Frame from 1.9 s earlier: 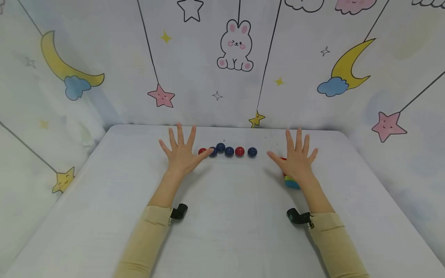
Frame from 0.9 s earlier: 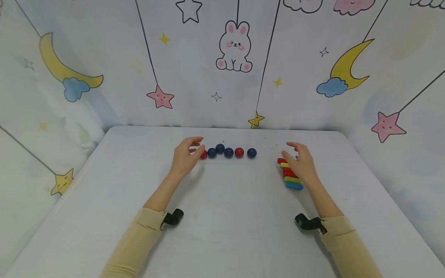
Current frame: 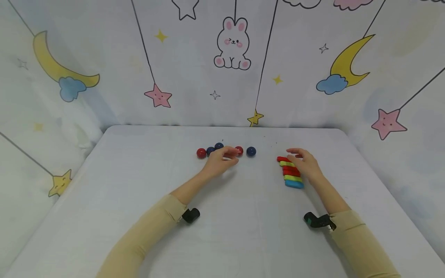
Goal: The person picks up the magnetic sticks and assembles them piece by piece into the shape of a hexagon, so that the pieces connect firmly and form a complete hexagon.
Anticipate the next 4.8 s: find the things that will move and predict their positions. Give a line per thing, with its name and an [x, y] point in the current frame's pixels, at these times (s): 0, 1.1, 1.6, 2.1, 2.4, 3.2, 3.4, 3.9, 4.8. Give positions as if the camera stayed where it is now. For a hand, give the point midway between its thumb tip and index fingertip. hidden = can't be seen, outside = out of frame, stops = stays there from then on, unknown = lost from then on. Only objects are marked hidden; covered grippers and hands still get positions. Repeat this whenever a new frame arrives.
dark blue magnetic ball: [251, 151] [251, 151] [255, 158] [253, 165] [248, 169] [235, 184] [230, 188] [217, 194] [215, 195]
red magnetic stick: [284, 159] [284, 159] [284, 159] [284, 159] [284, 159] [283, 159] [283, 159] [283, 159] [275, 159]
left hand: [239, 156] [257, 148] [260, 158] [257, 166] [252, 170] [239, 185] [234, 189] [222, 196] [219, 197]
right hand: [291, 153] [290, 156] [288, 157] [287, 159] [288, 159] [288, 159] [288, 159] [288, 158] [279, 156]

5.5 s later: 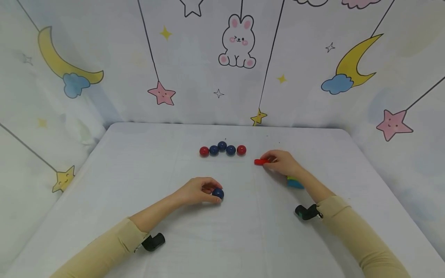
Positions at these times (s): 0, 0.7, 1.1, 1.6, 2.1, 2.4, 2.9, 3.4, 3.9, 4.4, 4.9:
red magnetic stick: [262, 161] [249, 176] [241, 184] [234, 190] [231, 190] stops
red magnetic ball: [241, 150] [241, 150] [241, 150] [241, 150] [241, 150] [241, 150] [241, 150] [241, 150] [242, 155] [243, 166] [244, 181]
right hand: [265, 162] [250, 177] [242, 185] [235, 191] [232, 191] [236, 179] [249, 151] [243, 149] [242, 155] [243, 166] [244, 182]

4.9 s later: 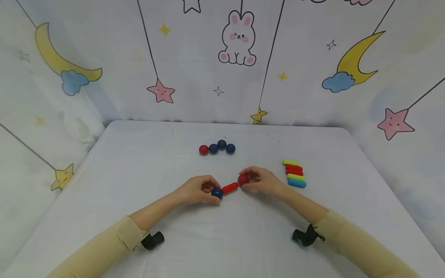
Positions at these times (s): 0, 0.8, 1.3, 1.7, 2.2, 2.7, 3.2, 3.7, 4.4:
dark blue magnetic ball: [217, 193] [217, 196] [217, 196] [217, 197] [217, 196] [217, 197] [216, 197] [213, 198] [208, 198]
red magnetic stick: [229, 188] [230, 188] [229, 192] [229, 192] [229, 193] [229, 192] [228, 193] [224, 193] [219, 194]
red magnetic ball: [243, 180] [242, 182] [243, 182] [244, 182] [243, 184] [243, 183] [242, 183] [238, 183] [233, 183]
yellow magnetic stick: [291, 163] [291, 163] [291, 163] [291, 163] [291, 163] [289, 162] [280, 160] [260, 170] [247, 178]
left hand: [221, 196] [225, 191] [239, 184] [241, 185] [240, 185] [240, 185] [239, 185] [236, 185] [231, 185]
right hand: [243, 181] [242, 183] [243, 183] [245, 183] [281, 162] [295, 160] [283, 160] [260, 172] [245, 179]

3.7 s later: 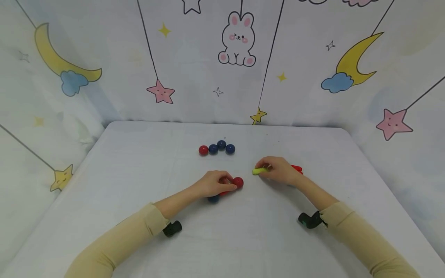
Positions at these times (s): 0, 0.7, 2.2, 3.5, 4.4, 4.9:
dark blue magnetic ball: [213, 198] [208, 199] [199, 201] [199, 201] [197, 201] hidden
red magnetic stick: [224, 193] [219, 194] hidden hidden [210, 195] hidden
red magnetic ball: [238, 183] [234, 183] [224, 181] [223, 182] hidden hidden
yellow magnetic stick: [260, 171] [247, 178] [237, 181] [237, 181] [239, 179] [240, 178]
dark blue magnetic ball: [230, 149] [230, 149] [230, 149] [247, 172] [248, 177] [249, 177]
left hand: [236, 185] [231, 186] [233, 185] [233, 186] [243, 179] [248, 179]
right hand: [260, 172] [245, 180] [236, 150] [247, 172] [250, 178] [258, 172]

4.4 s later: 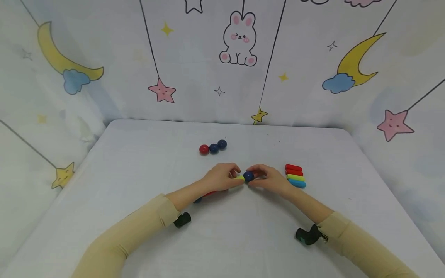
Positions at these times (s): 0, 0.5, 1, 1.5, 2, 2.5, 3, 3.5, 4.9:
dark blue magnetic ball: [197, 200] hidden hidden hidden hidden hidden hidden [168, 194] [166, 195]
yellow magnetic stick: [239, 178] [240, 178] [235, 178] [232, 179] [230, 179] [227, 180] [224, 180] hidden hidden
dark blue magnetic ball: [248, 177] [249, 177] [243, 178] [241, 178] [239, 178] [236, 179] [234, 179] [227, 178] [224, 178]
red magnetic stick: [293, 168] [293, 168] [292, 167] [289, 162] [264, 168] [250, 176] [247, 177] [241, 178] [238, 179]
left hand: [243, 178] [249, 179] [243, 179] [239, 180] [237, 181] stops
right hand: [250, 178] [259, 172] [297, 164] [292, 164] [266, 170] [251, 178] [247, 179] [242, 180] [222, 145]

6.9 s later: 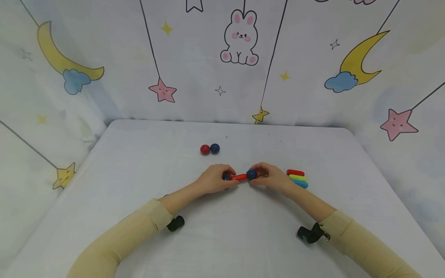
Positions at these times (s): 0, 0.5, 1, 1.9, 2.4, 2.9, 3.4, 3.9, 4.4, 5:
red magnetic stick: hidden hidden hidden hidden hidden [160, 193] [152, 196] stops
dark blue magnetic ball: [252, 175] [252, 176] [252, 177] [248, 176] [242, 176] [231, 175] [226, 174] stops
red magnetic stick: [295, 172] [295, 172] [295, 172] [273, 168] [255, 173] [244, 175] [238, 176] stops
dark blue magnetic ball: [215, 148] [215, 148] [215, 148] [215, 148] [215, 148] [215, 148] [215, 148] [215, 148] [222, 151] [251, 167]
left hand: [238, 180] [249, 178] [248, 179] [244, 179] [239, 179] [239, 176] [236, 178] stops
right hand: [252, 176] [254, 177] [287, 165] [273, 170] [254, 175] [244, 176] [238, 167] [219, 148] [223, 152] [250, 167]

